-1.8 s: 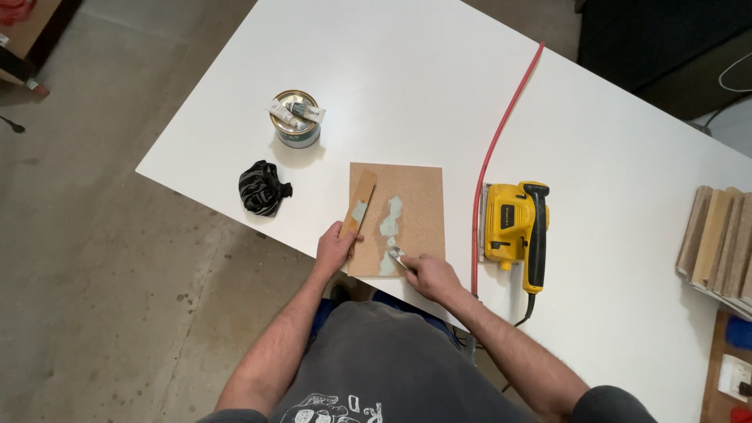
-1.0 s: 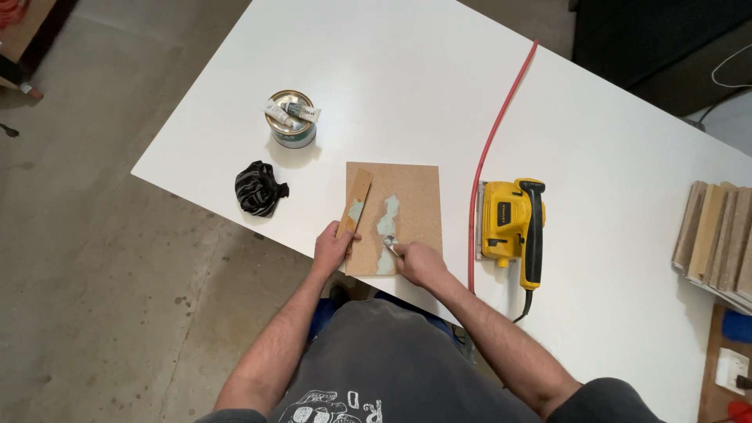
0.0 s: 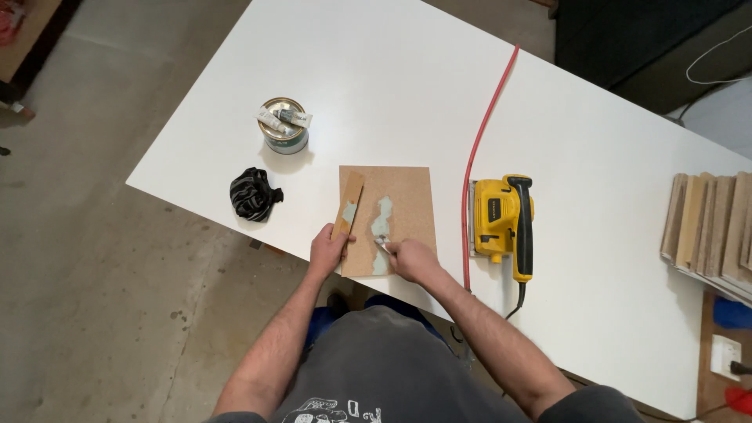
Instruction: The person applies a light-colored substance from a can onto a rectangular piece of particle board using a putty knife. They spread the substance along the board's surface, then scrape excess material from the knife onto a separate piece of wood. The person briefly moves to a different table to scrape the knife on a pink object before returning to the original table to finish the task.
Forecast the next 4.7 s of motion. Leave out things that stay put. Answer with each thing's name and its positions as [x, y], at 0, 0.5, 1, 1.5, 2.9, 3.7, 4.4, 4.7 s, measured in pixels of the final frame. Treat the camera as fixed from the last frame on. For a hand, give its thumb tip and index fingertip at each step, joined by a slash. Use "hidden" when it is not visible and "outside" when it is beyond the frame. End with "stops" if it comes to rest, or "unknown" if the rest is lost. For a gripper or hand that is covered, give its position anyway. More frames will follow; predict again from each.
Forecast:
putty knife with wooden handle: [388, 250] [413, 286] [403, 273] [401, 291] [407, 267] [399, 264] [400, 269] [399, 270]
narrow wood strip with putty smear: [349, 209] [352, 219] [385, 256] [375, 255] [347, 217] stops
left hand: [346, 233]/[349, 237] [348, 246]/[348, 248] [380, 286]/[380, 289] [368, 290]/[366, 289] [349, 241]/[350, 243] stops
right hand: [392, 257]/[389, 256] [419, 296]/[411, 281] [407, 285]/[396, 271] [408, 298]/[394, 286] [414, 277]/[404, 266] [407, 271]/[396, 265] [404, 278]/[398, 272] [405, 279]/[399, 273]

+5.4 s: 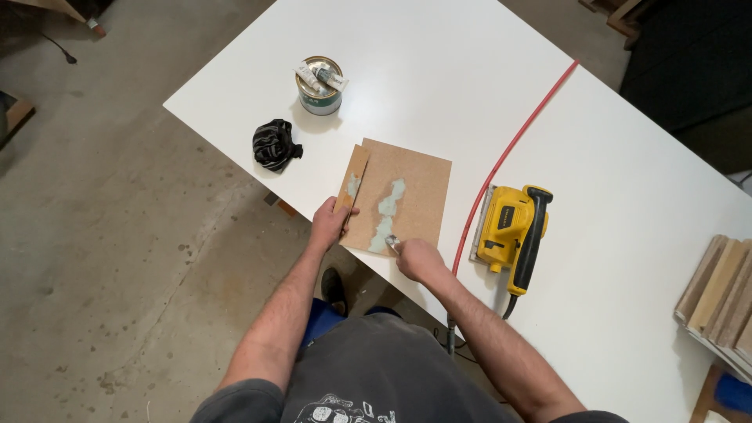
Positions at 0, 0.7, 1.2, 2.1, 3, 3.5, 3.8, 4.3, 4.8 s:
putty knife with wooden handle: [397, 249] [395, 243] [396, 233] [362, 197] [397, 230] [391, 237] [393, 235] [397, 231] [388, 242]
right hand: [401, 260]/[399, 257] [400, 254]/[400, 255] [397, 243]/[396, 241] [359, 208]/[356, 199] [395, 238]/[395, 229] [388, 243]/[388, 242] [390, 245]/[390, 242] [397, 239]/[395, 238] [388, 255]/[388, 253]

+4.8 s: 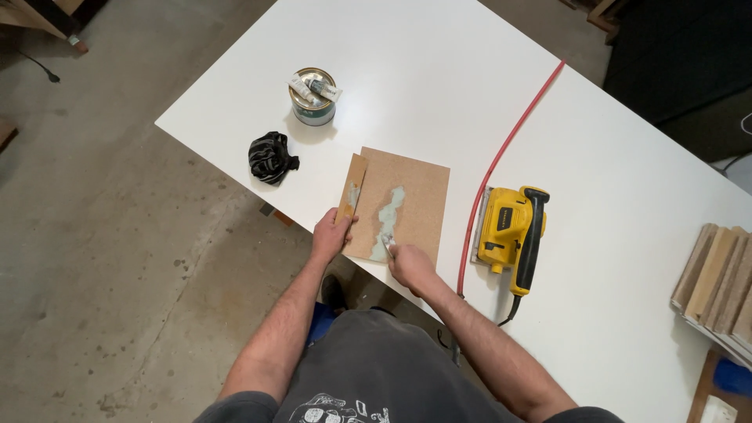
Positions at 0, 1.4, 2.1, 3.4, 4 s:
putty knife with wooden handle: [390, 249] [403, 261] [428, 293] [357, 235] [338, 204]
narrow wood strip with putty smear: [351, 193] [353, 192] [353, 200] [336, 225] [314, 184]
left hand: [350, 216]/[355, 216] [352, 217]/[357, 217] [347, 221]/[349, 219] [332, 250]/[341, 245] [310, 210]/[313, 211]
right hand: [391, 263]/[391, 260] [405, 272]/[400, 264] [430, 286]/[420, 278] [359, 248]/[352, 230] [335, 223]/[332, 199]

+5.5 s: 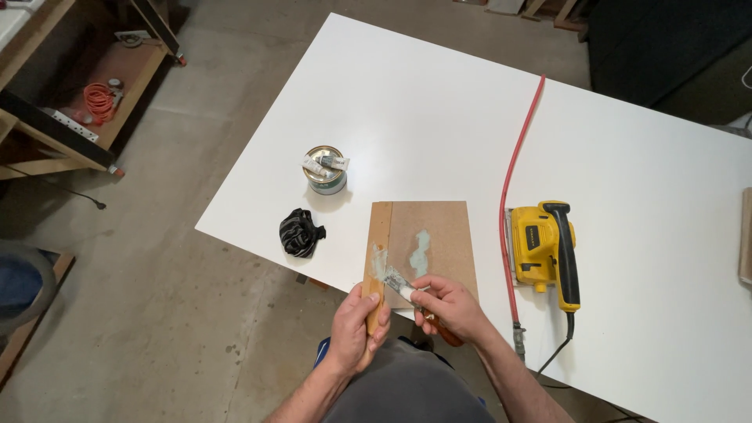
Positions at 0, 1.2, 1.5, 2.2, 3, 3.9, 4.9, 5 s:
putty knife with wooden handle: [417, 302] [410, 287] [411, 289] [419, 275] [414, 276] [430, 279] [427, 259] [427, 263]
narrow wood strip with putty smear: [376, 266] [364, 242] [375, 241] [377, 250] [379, 245] [392, 258] stops
left hand: [377, 294]/[382, 293] [371, 273]/[370, 282] [382, 273]/[382, 280] [379, 280]/[381, 281] [381, 276]/[381, 286] [384, 286]/[390, 283] stops
right hand: [412, 295]/[406, 296] [411, 299]/[408, 280] [410, 297]/[406, 278] [417, 284]/[415, 265] [409, 284]/[412, 262] [428, 267]/[417, 269] [427, 273]/[422, 251] [429, 276]/[424, 254]

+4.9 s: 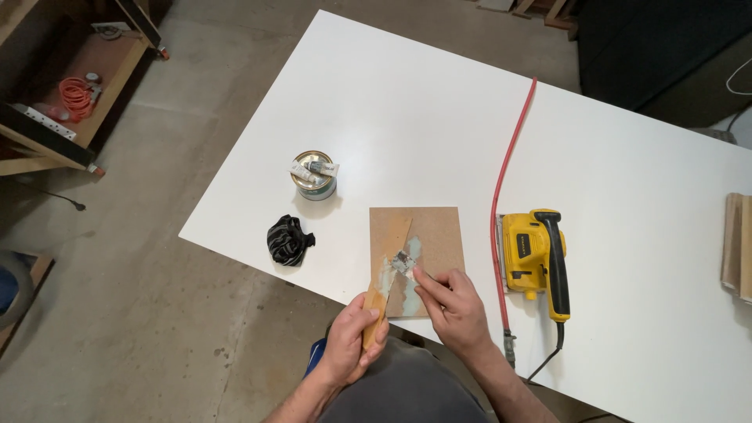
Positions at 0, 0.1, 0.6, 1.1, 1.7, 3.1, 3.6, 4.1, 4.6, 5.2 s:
putty knife with wooden handle: [421, 276] [420, 280] [434, 297] [419, 288] [417, 285] [420, 310] [421, 314] [422, 311] [425, 266] [456, 338]
narrow wood strip with putty smear: [385, 277] [384, 276] [392, 277] [379, 268] [389, 267] [379, 260] [385, 260] [384, 259] [391, 270] [383, 301]
left hand: [378, 308]/[384, 307] [376, 307]/[383, 304] [382, 312]/[391, 306] [376, 301]/[386, 295] [382, 297]/[391, 295] [376, 293]/[380, 295] [378, 290]/[383, 300] [377, 288]/[385, 293] [381, 298]/[385, 305] [385, 334]/[388, 332]
right hand: [421, 290]/[415, 268] [422, 292]/[417, 271] [430, 278]/[418, 279] [418, 303]/[412, 275] [414, 299]/[413, 267] [416, 319]/[405, 294] [419, 307]/[402, 288] [417, 305]/[402, 284] [422, 279]/[422, 252] [455, 324]/[440, 317]

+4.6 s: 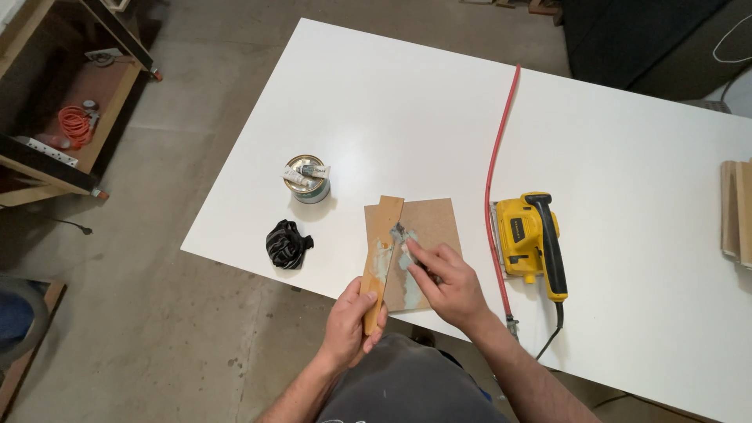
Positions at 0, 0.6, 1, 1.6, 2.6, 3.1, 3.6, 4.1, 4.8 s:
putty knife with wooden handle: [414, 255] [453, 324] [482, 394] outside outside outside outside outside outside
narrow wood strip with putty smear: [381, 262] [375, 292] [417, 347] outside outside outside outside stops
left hand: [373, 290]/[379, 296] [381, 325]/[384, 323] [429, 399]/[429, 377] outside outside outside outside outside outside
right hand: [412, 268]/[409, 242] [451, 310]/[436, 305] [489, 389]/[475, 362] outside outside outside outside outside outside

